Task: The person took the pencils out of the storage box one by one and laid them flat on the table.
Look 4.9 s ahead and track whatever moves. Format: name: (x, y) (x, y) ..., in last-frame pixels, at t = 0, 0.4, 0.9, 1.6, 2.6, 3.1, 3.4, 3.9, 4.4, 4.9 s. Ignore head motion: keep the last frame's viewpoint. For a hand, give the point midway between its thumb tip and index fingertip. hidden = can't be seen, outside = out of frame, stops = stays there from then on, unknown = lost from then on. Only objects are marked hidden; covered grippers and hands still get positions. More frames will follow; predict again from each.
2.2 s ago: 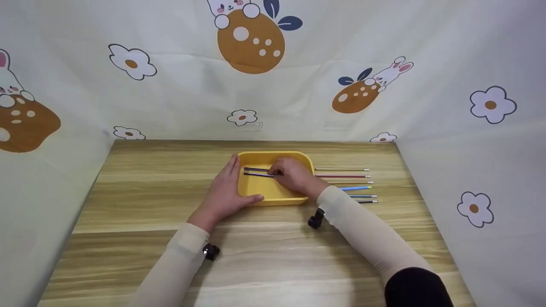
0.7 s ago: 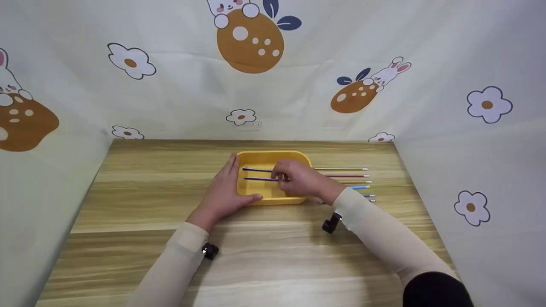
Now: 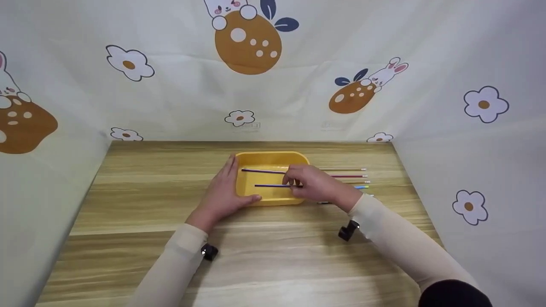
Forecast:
dark blue striped pencil: (284, 186) (295, 189) (309, 193) (326, 200) (347, 205) (350, 207) stops
right hand: (285, 190) (295, 194) (310, 198) (326, 204) (345, 208) stops

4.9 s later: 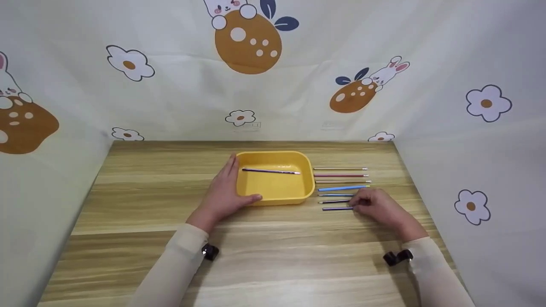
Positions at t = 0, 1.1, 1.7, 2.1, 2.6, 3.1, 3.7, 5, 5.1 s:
dark blue striped pencil: (271, 171) (271, 171) (271, 171) (271, 171) (271, 172) (271, 173) (271, 176) (283, 180) (286, 181)
right hand: (348, 209) (293, 172) (271, 172) (270, 174) (270, 176) (270, 177) (269, 180) (285, 184) (289, 185)

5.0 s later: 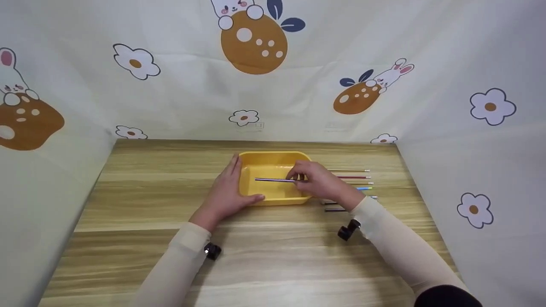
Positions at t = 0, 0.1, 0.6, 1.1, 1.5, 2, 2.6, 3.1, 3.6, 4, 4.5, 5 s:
dark blue striped pencil: (286, 181) (289, 181) (303, 186) (321, 191) (333, 196) (346, 201) (355, 205) (355, 210) (355, 214) stops
right hand: (288, 184) (291, 185) (306, 190) (324, 194) (336, 199) (347, 203) (356, 208) (356, 212) (355, 216) stops

